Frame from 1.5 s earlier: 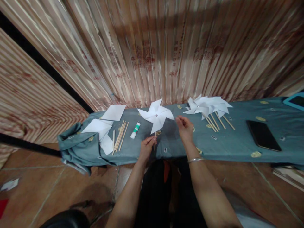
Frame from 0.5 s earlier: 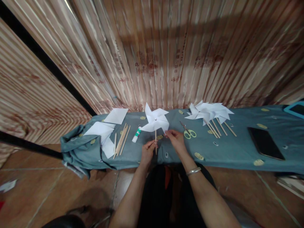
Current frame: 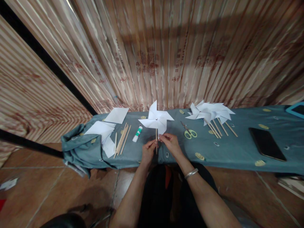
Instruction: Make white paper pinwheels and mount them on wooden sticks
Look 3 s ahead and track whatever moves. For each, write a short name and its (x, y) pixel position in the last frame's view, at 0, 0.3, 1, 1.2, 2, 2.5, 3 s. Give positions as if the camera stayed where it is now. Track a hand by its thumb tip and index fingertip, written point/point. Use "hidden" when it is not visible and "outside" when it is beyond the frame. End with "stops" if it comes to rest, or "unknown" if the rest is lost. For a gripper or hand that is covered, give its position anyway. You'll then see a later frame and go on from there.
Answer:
white paper pinwheel on a wooden stick: (157, 120) (157, 119) (155, 119) (155, 119) (173, 114) (198, 107) (196, 111)
right hand: (159, 135)/(159, 141) (156, 135)/(157, 142) (158, 137)/(157, 138) (156, 137)/(155, 139) (170, 131)/(169, 133) (202, 123)/(202, 125) (202, 124)/(205, 124)

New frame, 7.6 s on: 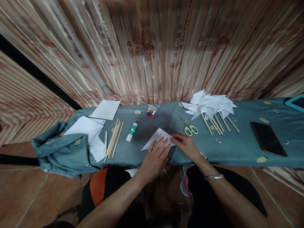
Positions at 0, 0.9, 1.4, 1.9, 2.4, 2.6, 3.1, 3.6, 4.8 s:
square sheet of white paper: (159, 140) (158, 141) (158, 140) (162, 140) (160, 139) (160, 140) (169, 133) (168, 141) (169, 148)
left hand: (165, 157)/(171, 144) (168, 166)/(164, 146) (166, 165)/(164, 146) (151, 169)/(151, 151) (148, 170)/(148, 153) (149, 169)/(148, 152) (162, 158)/(163, 144) (159, 148)/(166, 144) (160, 152)/(159, 141)
right hand: (171, 139)/(169, 138) (170, 137)/(168, 135) (166, 143)/(167, 132) (184, 142)/(182, 132) (175, 141)/(173, 139) (177, 139)/(174, 139) (180, 150)/(176, 149) (179, 155)/(172, 153) (182, 150)/(183, 154)

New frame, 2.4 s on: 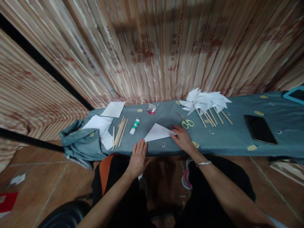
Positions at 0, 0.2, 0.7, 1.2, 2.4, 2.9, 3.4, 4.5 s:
square sheet of white paper: (158, 132) (158, 132) (164, 125) (164, 132) (165, 138) stops
left hand: (148, 158)/(147, 143) (149, 156)/(147, 142) (158, 145)/(158, 132) (157, 138)/(163, 135) (157, 141)/(157, 133) (169, 155)/(169, 141) (171, 152)/(169, 138) (170, 152)/(169, 138)
right hand: (171, 133)/(170, 132) (172, 131)/(171, 131) (173, 137)/(170, 138) (172, 142)/(168, 142) (177, 140)/(178, 143) (177, 140)/(178, 144) (177, 139)/(178, 143) (170, 141)/(173, 135)

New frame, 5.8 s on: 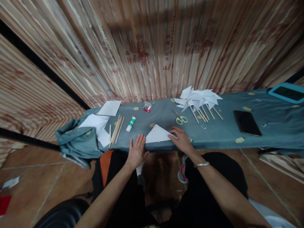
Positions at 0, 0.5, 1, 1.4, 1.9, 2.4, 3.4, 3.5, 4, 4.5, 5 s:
square sheet of white paper: (158, 134) (161, 132) (154, 122) (150, 128) (149, 128) (153, 124) (146, 120) (145, 117) (151, 115) (152, 118) (154, 120)
scissors with light green handles: (180, 118) (180, 118) (180, 118) (180, 118) (180, 118) (180, 118) (177, 119) (177, 118) (177, 119) (172, 112) (171, 114)
left hand: (146, 150)/(146, 137) (146, 150)/(146, 138) (146, 135)/(137, 124) (139, 133)/(141, 125) (145, 134)/(140, 125) (150, 134)/(149, 124) (147, 128)/(142, 118) (147, 126)/(143, 116) (149, 121)/(148, 116) (148, 120)/(147, 118) (148, 120)/(140, 113)
right hand: (169, 135)/(169, 133) (174, 131)/(173, 132) (164, 128)/(162, 129) (158, 137)/(158, 136) (158, 132)/(155, 131) (162, 122)/(160, 125) (179, 120)/(180, 120) (179, 120)/(179, 119) (176, 121)/(177, 120) (166, 117)/(168, 111) (164, 119)/(166, 114)

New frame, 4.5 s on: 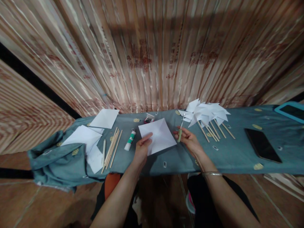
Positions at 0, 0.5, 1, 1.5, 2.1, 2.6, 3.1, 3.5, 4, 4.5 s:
square sheet of white paper: (157, 136) (161, 139) (164, 143) (142, 123) (145, 122) (146, 122) (146, 123) (148, 124) (148, 125) (151, 127)
scissors with light green handles: (181, 130) (181, 133) (185, 131) (165, 153) (160, 155) (159, 154) (159, 154) (159, 153) stops
left hand: (154, 140)/(152, 135) (154, 140)/(142, 128) (157, 140)/(155, 138) (135, 125)/(132, 122) (137, 126)/(135, 123) (137, 127)/(136, 123) (137, 127)/(135, 123) (139, 128)/(138, 125) (141, 128)/(139, 127) (144, 129)/(143, 129)
right hand: (175, 136)/(176, 128) (173, 140)/(174, 131) (179, 137)/(178, 131) (162, 158)/(159, 153) (156, 161)/(153, 157) (155, 160)/(153, 156) (155, 161)/(154, 157) (155, 160)/(153, 156) (154, 159)/(154, 156) (155, 157)/(154, 154)

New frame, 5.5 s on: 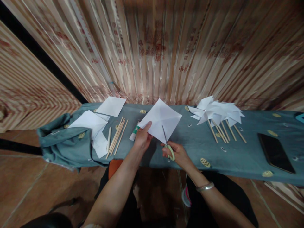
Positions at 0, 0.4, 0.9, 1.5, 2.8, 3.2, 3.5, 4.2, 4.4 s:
square sheet of white paper: (160, 120) (161, 120) (161, 120) (156, 118) (177, 129) (162, 125) (151, 117) (156, 118) (156, 118)
scissors with light green handles: (167, 144) (168, 144) (168, 144) (170, 149) (193, 135) (179, 136) (170, 150) (167, 151) (167, 150)
left hand: (152, 122)/(151, 120) (153, 122)/(152, 121) (154, 122)/(152, 121) (149, 120)/(147, 119) (167, 132)/(169, 130) (165, 133)/(159, 128) (156, 124)/(150, 121) (159, 126)/(154, 124) (159, 127)/(154, 123)
right hand: (161, 148)/(161, 148) (162, 148)/(163, 149) (161, 148)/(163, 150) (165, 154)/(164, 153) (183, 136)/(185, 133) (171, 137)/(172, 134) (164, 152)/(162, 150) (161, 157)/(162, 157) (161, 157)/(162, 157)

